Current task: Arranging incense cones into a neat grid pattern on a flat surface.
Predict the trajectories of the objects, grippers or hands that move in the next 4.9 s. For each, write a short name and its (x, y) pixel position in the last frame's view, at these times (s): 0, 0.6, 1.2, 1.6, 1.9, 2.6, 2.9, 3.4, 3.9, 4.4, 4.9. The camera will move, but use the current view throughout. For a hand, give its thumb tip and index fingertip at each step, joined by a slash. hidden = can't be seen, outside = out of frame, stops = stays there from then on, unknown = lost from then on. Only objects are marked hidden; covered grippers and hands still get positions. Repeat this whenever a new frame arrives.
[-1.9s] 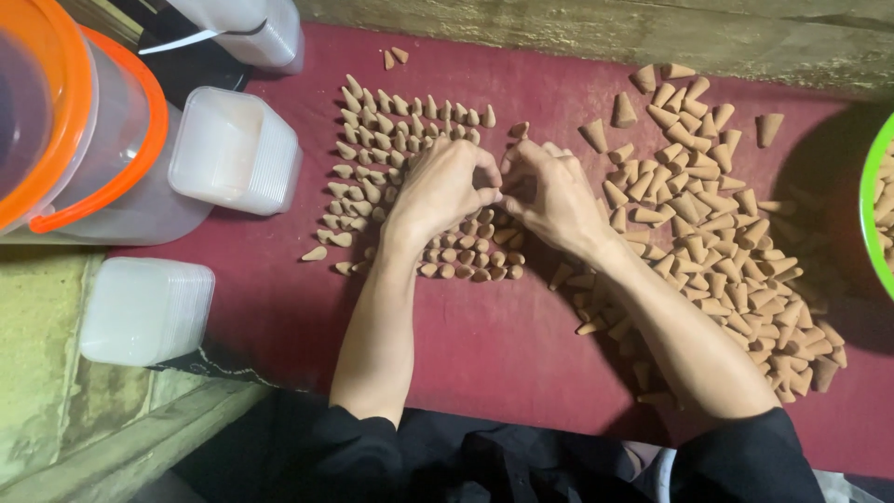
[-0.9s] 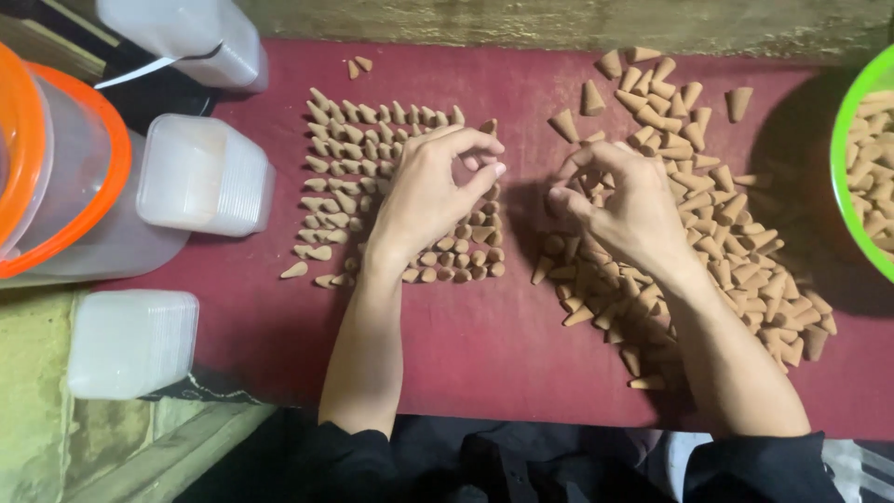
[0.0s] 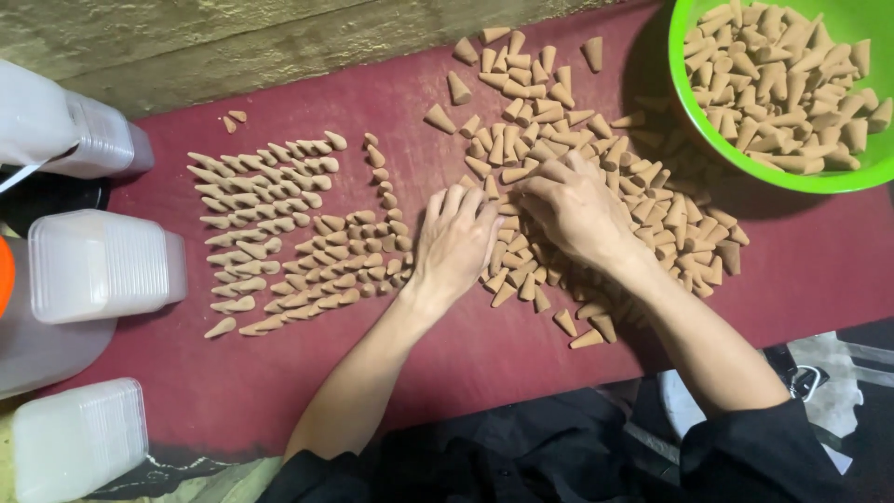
tan incense cone: hidden (512, 190) (425, 169) (351, 187) (348, 196) (363, 205) stops
left hand: (498, 221)/(493, 211) (496, 212)/(498, 194) (417, 172)/(415, 161) (338, 195)/(342, 186) (336, 207)/(339, 200) (354, 216)/(357, 216) (355, 215)/(358, 216) (355, 215)/(359, 214) (355, 217)/(360, 214) stops
right hand: (524, 201)/(525, 196) (527, 199)/(526, 187) (435, 178)/(431, 155) (359, 195)/(355, 177) (369, 203)/(362, 191) (383, 209)/(375, 197) (386, 210)/(379, 199) (378, 215)/(371, 206) (373, 215)/(367, 205) (377, 214)/(370, 203) (380, 211)/(373, 201)

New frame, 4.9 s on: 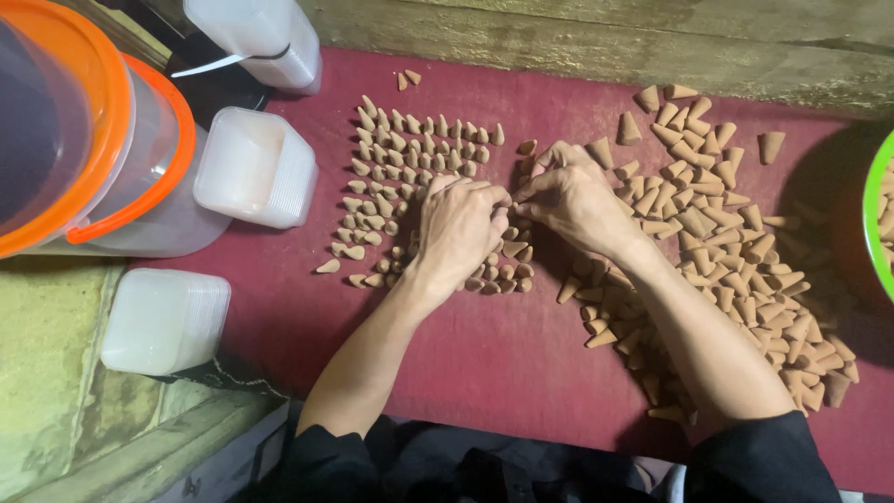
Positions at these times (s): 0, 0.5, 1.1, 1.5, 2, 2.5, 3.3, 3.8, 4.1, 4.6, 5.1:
left hand: (502, 215)/(507, 212) (490, 204)/(508, 194) (486, 221)/(494, 202) (485, 215)/(495, 197) (484, 217)/(495, 199) (480, 214)/(495, 196) (482, 210)/(500, 193) (494, 214)/(505, 198) stops

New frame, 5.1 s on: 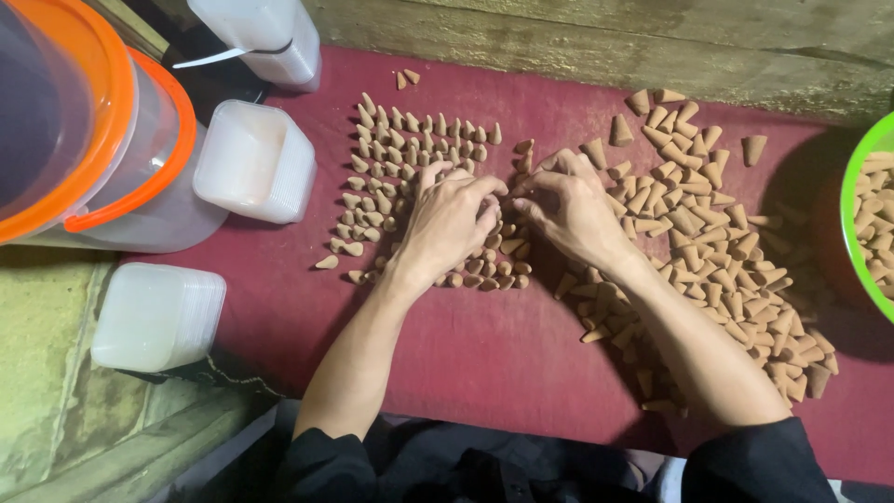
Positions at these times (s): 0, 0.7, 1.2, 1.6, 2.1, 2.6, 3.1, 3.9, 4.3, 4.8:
left hand: (493, 213)/(504, 199) (499, 220)/(506, 204) (502, 216)/(513, 198) (504, 207)/(511, 186) (504, 207)/(513, 182) (503, 208)/(512, 185) (494, 199)/(505, 181) (479, 218)/(487, 204) stops
right hand: (523, 209)/(524, 197) (522, 206)/(525, 195) (532, 202)/(533, 193) (530, 205)/(532, 197) (530, 209)/(533, 201) (524, 218)/(526, 209) (526, 222)/(523, 213) (515, 217)/(513, 207) stops

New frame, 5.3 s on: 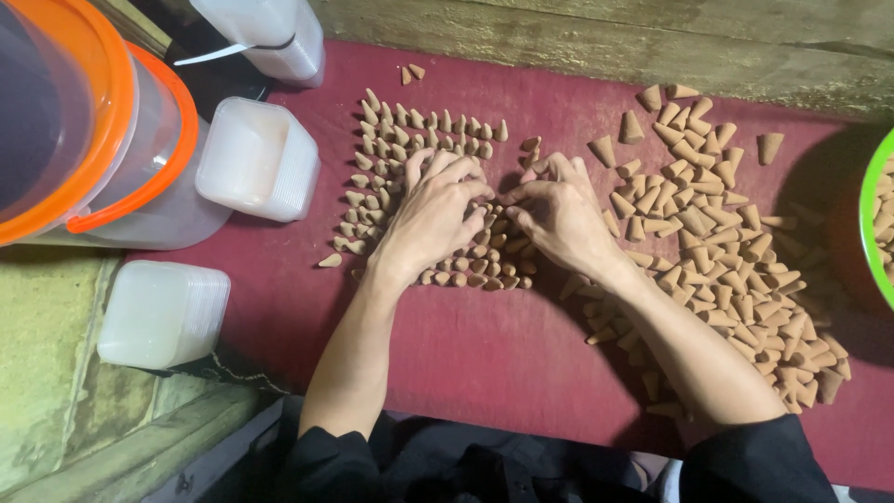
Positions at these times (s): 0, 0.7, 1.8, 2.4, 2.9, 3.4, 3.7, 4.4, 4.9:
tan incense cone: hidden hidden hidden hidden (681, 317) (694, 292) (607, 243) (519, 189) (515, 190)
left hand: (480, 216)/(487, 202) (505, 214)/(509, 202) (651, 298)/(656, 282) (667, 330)/(669, 315) (671, 329)/(676, 316) (689, 299)/(702, 287) (602, 247)/(609, 236) (510, 195)/(515, 189) (504, 196)/(506, 191)
right hand: (516, 217)/(515, 206) (556, 229)/(556, 214) (695, 305)/(702, 290) (692, 333)/(695, 318) (696, 323)/(693, 311) (692, 297)/(697, 283) (604, 251)/(611, 237) (525, 200)/(528, 190) (522, 200)/(526, 193)

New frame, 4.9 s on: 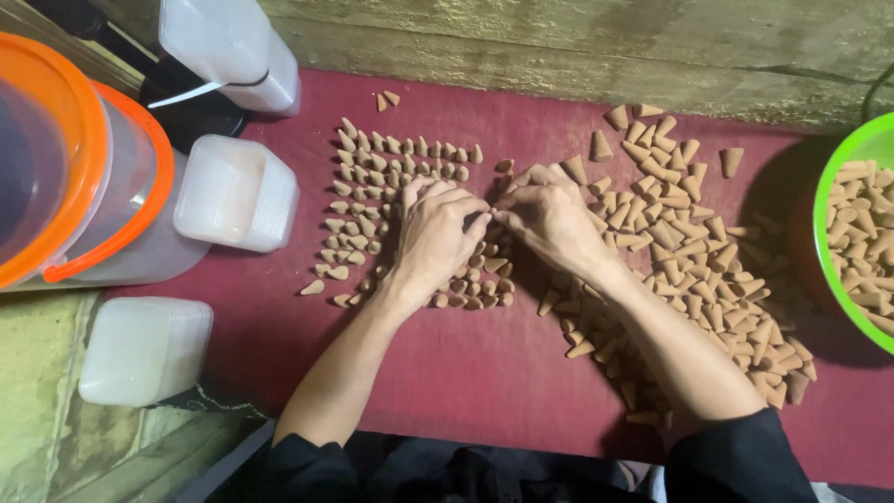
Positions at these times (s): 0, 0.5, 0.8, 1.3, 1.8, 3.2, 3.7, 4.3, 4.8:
left hand: (484, 219)/(486, 213) (483, 223)/(484, 219) (486, 224)/(487, 222) (485, 223)/(486, 220) (487, 221)/(489, 215) (608, 333)/(611, 316) (614, 324)/(616, 317) (646, 345)/(657, 328) (653, 337)/(658, 317)
right hand: (502, 222)/(505, 215) (503, 228)/(503, 218) (506, 229)/(504, 219) (506, 224)/(504, 218) (521, 224)/(518, 214) (627, 355)/(635, 336) (628, 351)/(639, 337) (659, 366)/(677, 355) (684, 367)/(700, 355)

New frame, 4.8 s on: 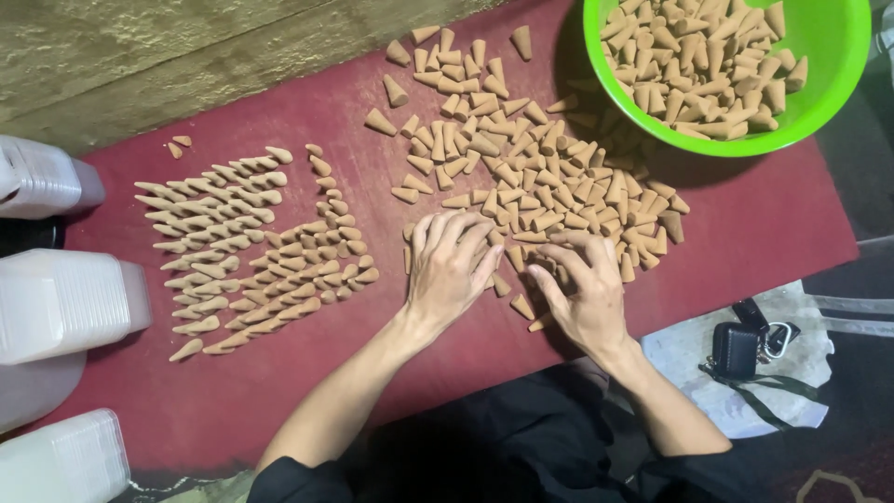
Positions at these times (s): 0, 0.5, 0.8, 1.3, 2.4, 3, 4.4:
tan incense cone: hidden hidden hidden (484, 238) (279, 205) (300, 212) hidden
left hand: (499, 248)/(494, 227) (498, 248)/(486, 215) (498, 250)/(486, 214) (480, 255)/(475, 238) (265, 216)/(268, 208) (292, 217)/(294, 211) (321, 218)/(316, 210)
right hand: (532, 263)/(540, 245) (515, 231)/(517, 206) (513, 236)/(523, 217) (498, 245)/(503, 216) (299, 212)/(295, 199) (316, 213)/(307, 207) (375, 219)/(378, 210)

